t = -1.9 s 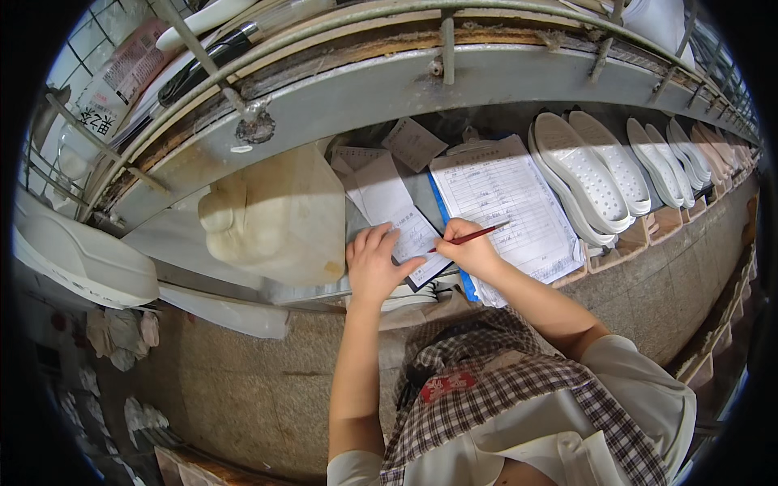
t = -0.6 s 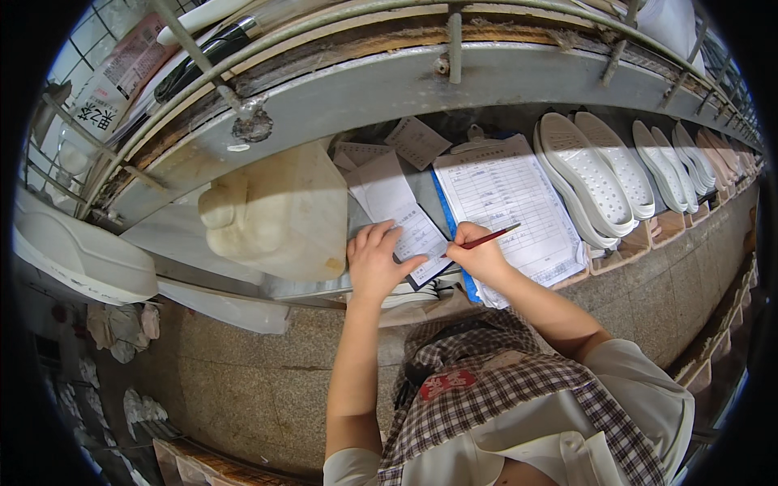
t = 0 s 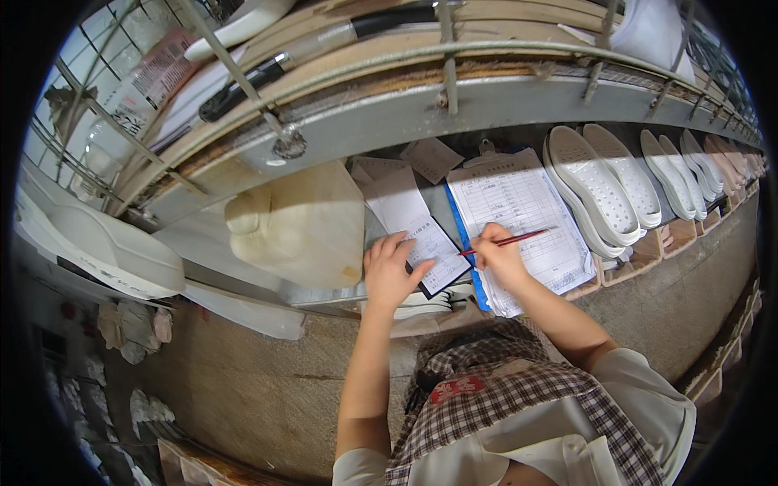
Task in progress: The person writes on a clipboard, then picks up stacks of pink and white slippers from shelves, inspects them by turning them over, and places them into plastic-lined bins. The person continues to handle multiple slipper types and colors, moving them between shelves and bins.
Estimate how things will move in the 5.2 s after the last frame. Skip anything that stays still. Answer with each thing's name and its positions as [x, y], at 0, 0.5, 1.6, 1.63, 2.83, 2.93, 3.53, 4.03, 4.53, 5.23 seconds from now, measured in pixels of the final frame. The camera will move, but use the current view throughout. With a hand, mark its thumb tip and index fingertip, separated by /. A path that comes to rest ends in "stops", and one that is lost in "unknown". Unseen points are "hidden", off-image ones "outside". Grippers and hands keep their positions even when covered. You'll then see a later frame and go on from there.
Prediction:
red pen: [508, 241] [544, 304] [550, 296] [550, 296] [516, 309] [510, 311] [574, 307] hidden hidden hidden
blue clipboard with papers: [520, 227] [518, 230] [514, 227] [513, 227] [502, 229] [499, 229] [493, 231] [493, 231] hidden hidden
white paper slip: [432, 159] [432, 159] [432, 159] [432, 159] hidden hidden [454, 248] [636, 291] [709, 300] [748, 272]
left hand: [428, 263]/[409, 243] [406, 226]/[370, 199] [398, 247]/[395, 236] [398, 251]/[395, 241] [422, 189]/[417, 167] [419, 181]/[417, 164] [422, 282]/[423, 273] [632, 314]/[628, 315] [707, 298]/[712, 295] [748, 265]/[751, 266]
right hand: [472, 240]/[482, 246] [523, 313]/[528, 282] [539, 292]/[542, 282] [539, 291]/[543, 281] [508, 303]/[507, 283] [502, 302]/[500, 282] [562, 338]/[561, 306] [584, 392]/[582, 391] [640, 376]/[640, 376] [736, 302]/[730, 298]

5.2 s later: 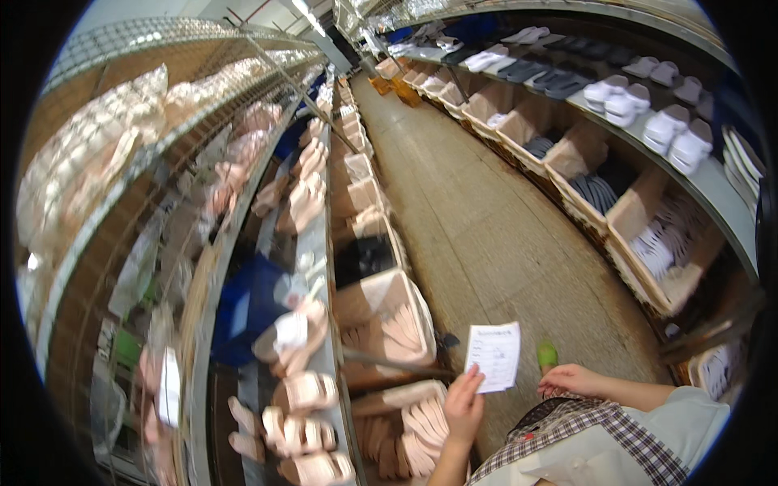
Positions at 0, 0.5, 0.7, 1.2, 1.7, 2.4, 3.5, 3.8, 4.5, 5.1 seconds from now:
white paper slip: [492, 357] [455, 200] [486, 173] [507, 155] [428, 110] [397, 93] [347, 105] [336, 114] hidden hidden
left hand: [479, 390]/[481, 376] [431, 234]/[417, 222] [418, 198]/[411, 192] [413, 168]/[411, 169] [391, 178]/[391, 183] [374, 133]/[374, 136] [345, 109]/[344, 110] [340, 115]/[337, 119] [341, 124]/[338, 127] [365, 103]/[364, 104]
right hand: [548, 379]/[538, 389] [468, 203]/[466, 208] [499, 177]/[498, 179] [521, 153]/[521, 158] [436, 112]/[437, 112] [404, 93]/[403, 93] [379, 87]/[378, 88] [386, 90]/[385, 91] [380, 96]/[379, 97] [378, 90]/[379, 90]

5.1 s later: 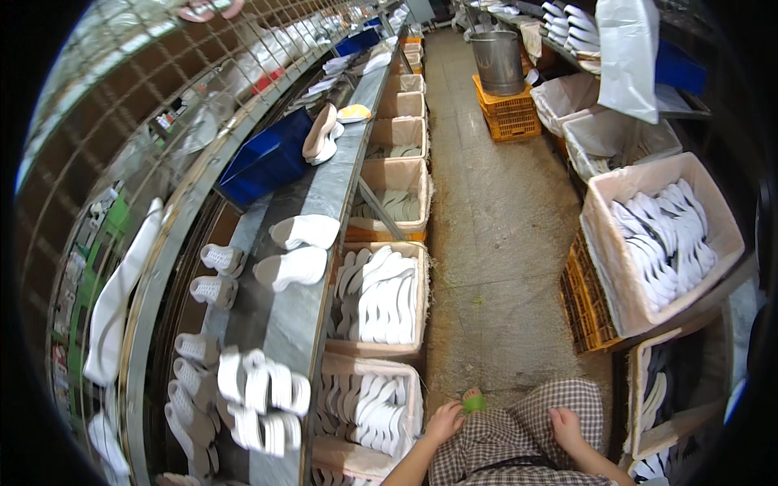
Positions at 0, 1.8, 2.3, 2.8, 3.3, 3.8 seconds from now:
left hand: [462, 419]/[460, 410] outside outside unknown
right hand: [548, 418]/[552, 421] outside outside outside unknown

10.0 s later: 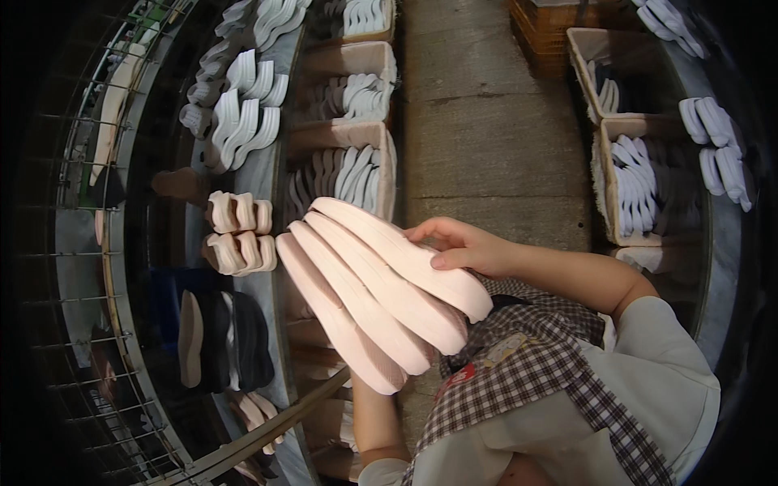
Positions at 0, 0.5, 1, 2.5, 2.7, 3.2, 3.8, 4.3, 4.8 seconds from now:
stack of pink slipper soles: [383, 292] [434, 216] [412, 252] [374, 275] [368, 274] [397, 306] [359, 293] [370, 306] [365, 304]
single pink slipper sole: [221, 253] [221, 253] [221, 253] [205, 254] [240, 276] [358, 305] hidden hidden hidden
right hand: [430, 261]/[407, 238] [475, 215]/[417, 192] [463, 241]/[409, 226] [388, 263]/[374, 247] [383, 261]/[374, 244] [411, 282]/[391, 263] [366, 288]/[380, 265] [361, 305]/[360, 304] [393, 268]/[372, 278]

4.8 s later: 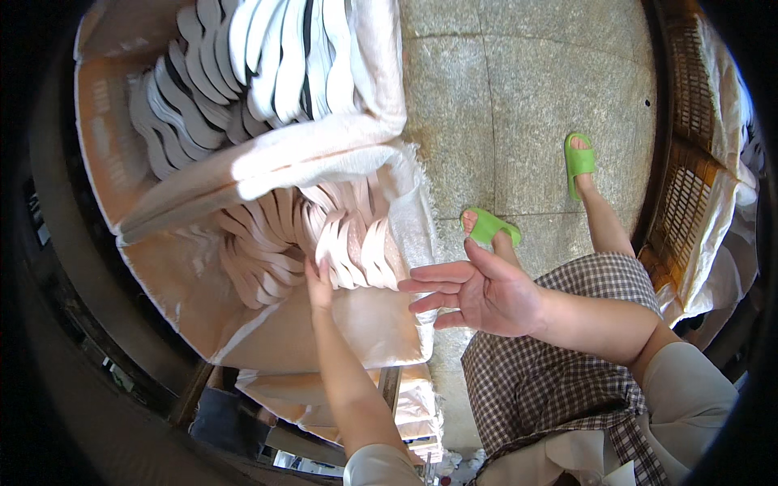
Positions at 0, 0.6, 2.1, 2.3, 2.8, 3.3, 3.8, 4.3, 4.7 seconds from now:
stack of pink slipper soles: [359, 253] [360, 280] stops
left hand: [323, 259]/[310, 255] outside unknown

